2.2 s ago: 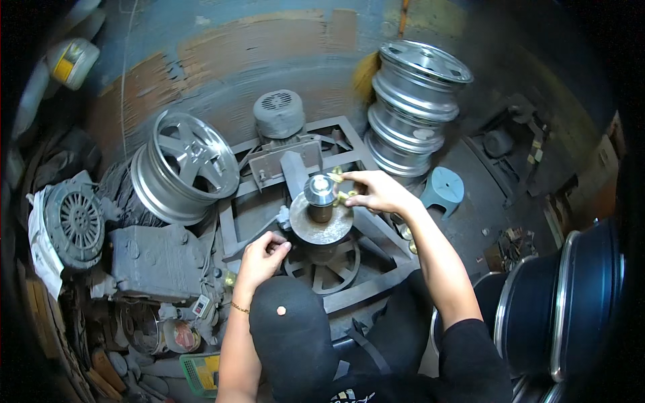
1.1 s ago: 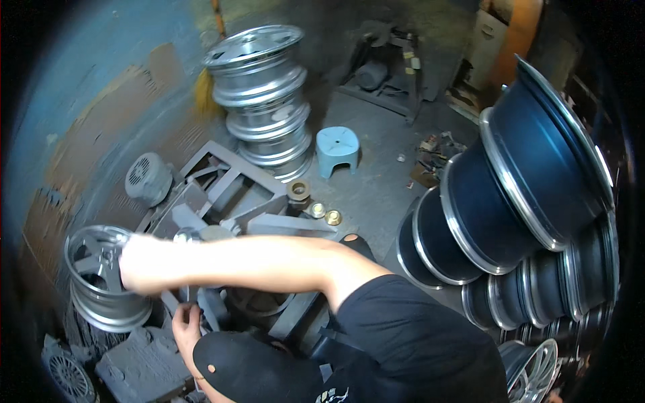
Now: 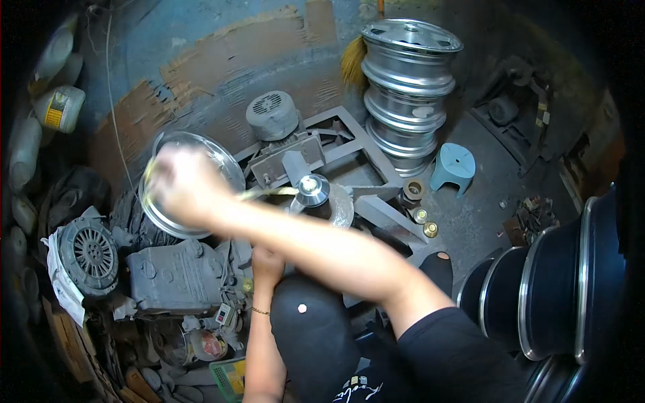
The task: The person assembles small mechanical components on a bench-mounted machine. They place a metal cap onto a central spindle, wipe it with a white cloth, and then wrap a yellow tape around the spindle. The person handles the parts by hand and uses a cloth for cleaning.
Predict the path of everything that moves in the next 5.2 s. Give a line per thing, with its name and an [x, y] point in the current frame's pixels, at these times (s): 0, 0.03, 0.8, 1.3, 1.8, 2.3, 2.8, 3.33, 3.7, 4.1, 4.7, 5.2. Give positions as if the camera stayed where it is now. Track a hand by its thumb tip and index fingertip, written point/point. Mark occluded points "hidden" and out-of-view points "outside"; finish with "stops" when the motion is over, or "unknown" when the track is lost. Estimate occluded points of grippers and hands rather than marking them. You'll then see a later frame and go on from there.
strip of yellow tape: [245, 195] [230, 215] [475, 223] [431, 226] [422, 238] [400, 221] [434, 250] [440, 227] [450, 238] [443, 239] [464, 232] [451, 235]
left hand: [286, 236]/[282, 238] [286, 238]/[283, 240] [288, 233]/[287, 238] [432, 257]/[426, 211] [423, 249]/[428, 232] [390, 201]/[387, 201] [440, 256]/[446, 232] [444, 230]/[437, 222] [453, 235]/[448, 226] [447, 238]/[440, 236] [465, 270]/[466, 242] [446, 231]/[439, 226]
right hand: [157, 178]/[161, 176] [155, 208]/[158, 202] [483, 215]/[481, 208] [436, 247]/[439, 230] [423, 241]/[420, 228] [408, 259]/[410, 232] [440, 232]/[435, 209] [435, 247]/[444, 216] [444, 253]/[455, 241] [457, 239]/[451, 234] [454, 229]/[455, 209] [455, 252]/[479, 227]

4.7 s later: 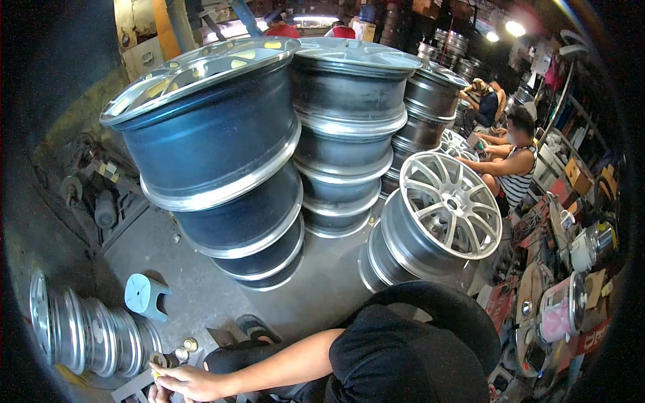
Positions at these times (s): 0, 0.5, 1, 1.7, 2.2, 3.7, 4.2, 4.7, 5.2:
strip of yellow tape: [157, 377] [161, 392] [162, 377] outside outside hidden outside hidden hidden
left hand: [179, 388]/[159, 388] [161, 393]/[161, 393] [176, 397]/[177, 391] outside outside unknown
right hand: [159, 381]/[148, 368] [170, 393]/[146, 372] [167, 379]/[163, 373] outside [163, 401]/[147, 391] outside [202, 366]/[196, 364] [193, 327]/[192, 316] [195, 339]/[192, 333]

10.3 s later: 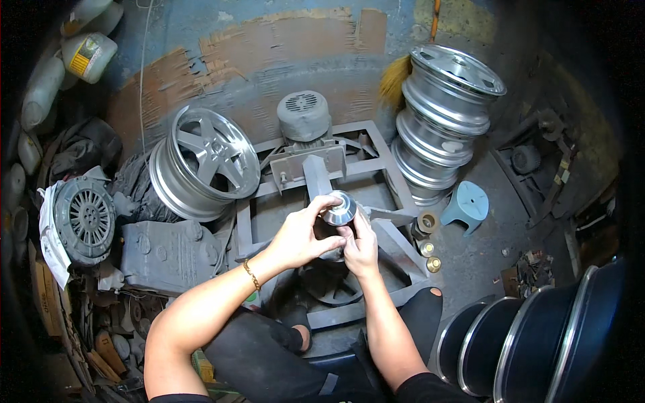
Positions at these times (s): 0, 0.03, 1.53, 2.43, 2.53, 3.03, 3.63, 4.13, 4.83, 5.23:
shiny conical metal cap: [339, 208] [338, 208] [344, 193] [343, 225] [347, 230] [350, 244] [359, 250] [345, 255] [343, 268] [343, 278]
left hand: [343, 240]/[336, 203] [343, 240]/[336, 203] [336, 227]/[341, 181] [337, 229]/[341, 203] [336, 234]/[341, 206] [342, 249]/[344, 221] [350, 265]/[347, 231] [335, 258]/[335, 232] [338, 268]/[339, 239] [338, 277]/[338, 249]
right hand: [344, 226]/[351, 202] [344, 226]/[351, 202] [343, 210]/[358, 185] [370, 232]/[342, 210] [374, 231]/[343, 209] [380, 245]/[346, 217] [374, 246]/[336, 226] [373, 270]/[346, 235] [361, 288]/[337, 248] [362, 298]/[333, 262]

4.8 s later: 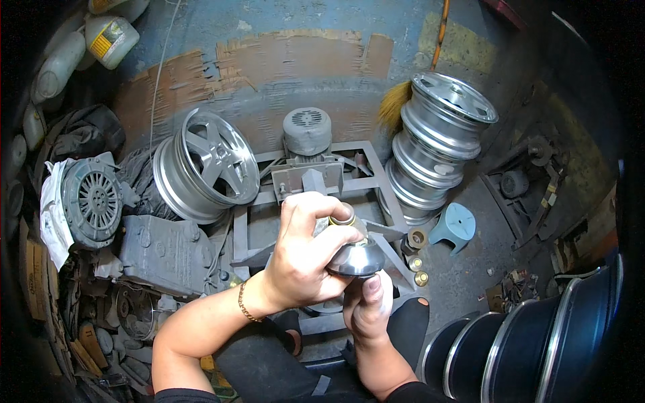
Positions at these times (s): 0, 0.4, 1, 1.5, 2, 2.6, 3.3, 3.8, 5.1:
shiny conical metal cap: [356, 258] [357, 265] [354, 260] [354, 261] [353, 265] [347, 267] [341, 271] [338, 267] [342, 262]
left hand: [348, 261]/[353, 233] [348, 268]/[353, 241] [349, 265]/[346, 238] [345, 270]/[345, 241] [344, 271]/[344, 247] [344, 268]/[343, 247] [355, 286]/[337, 250] [339, 263]/[339, 245] [340, 264]/[340, 244]
right hand: [367, 280]/[342, 248] [369, 288]/[340, 260] [381, 285]/[373, 251] [335, 290]/[382, 246] [350, 289]/[374, 250] [363, 281]/[372, 255] [366, 275]/[368, 259] [368, 273]/[372, 266] [328, 292]/[349, 236]

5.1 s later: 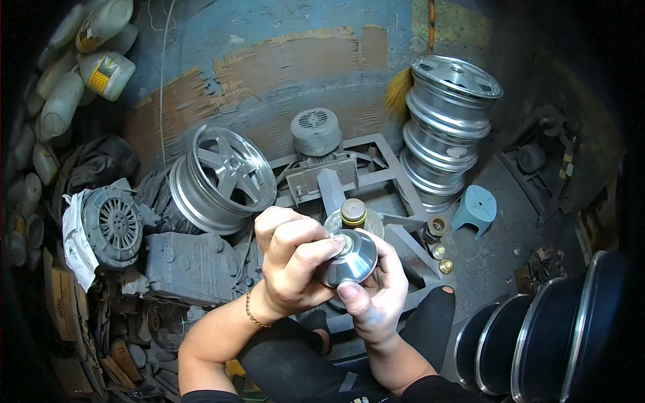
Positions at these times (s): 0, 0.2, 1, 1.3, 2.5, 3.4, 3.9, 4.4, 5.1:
shiny conical metal cap: [348, 258] [351, 264] [347, 266] [346, 253] [348, 269] [336, 264] [134, 257] [67, 266] [18, 196]
white cloth: [77, 242] [77, 242] [77, 242] [77, 242] [77, 242] [77, 242] [77, 242] [90, 239] [46, 206]
left hand: [347, 260]/[342, 241] [345, 264]/[343, 245] [340, 267]/[342, 245] [339, 259]/[336, 237] [341, 274]/[342, 249] [330, 260]/[329, 242] [125, 263]/[113, 249] [62, 259]/[64, 258] [18, 191]/[18, 187]
right hand: [335, 289]/[356, 232] [347, 288]/[359, 242] [374, 264]/[363, 252] [370, 270]/[360, 234] [380, 260]/[364, 261] [391, 239]/[379, 259] [403, 258]/[389, 249] [396, 264]/[384, 257] [394, 265]/[382, 257]

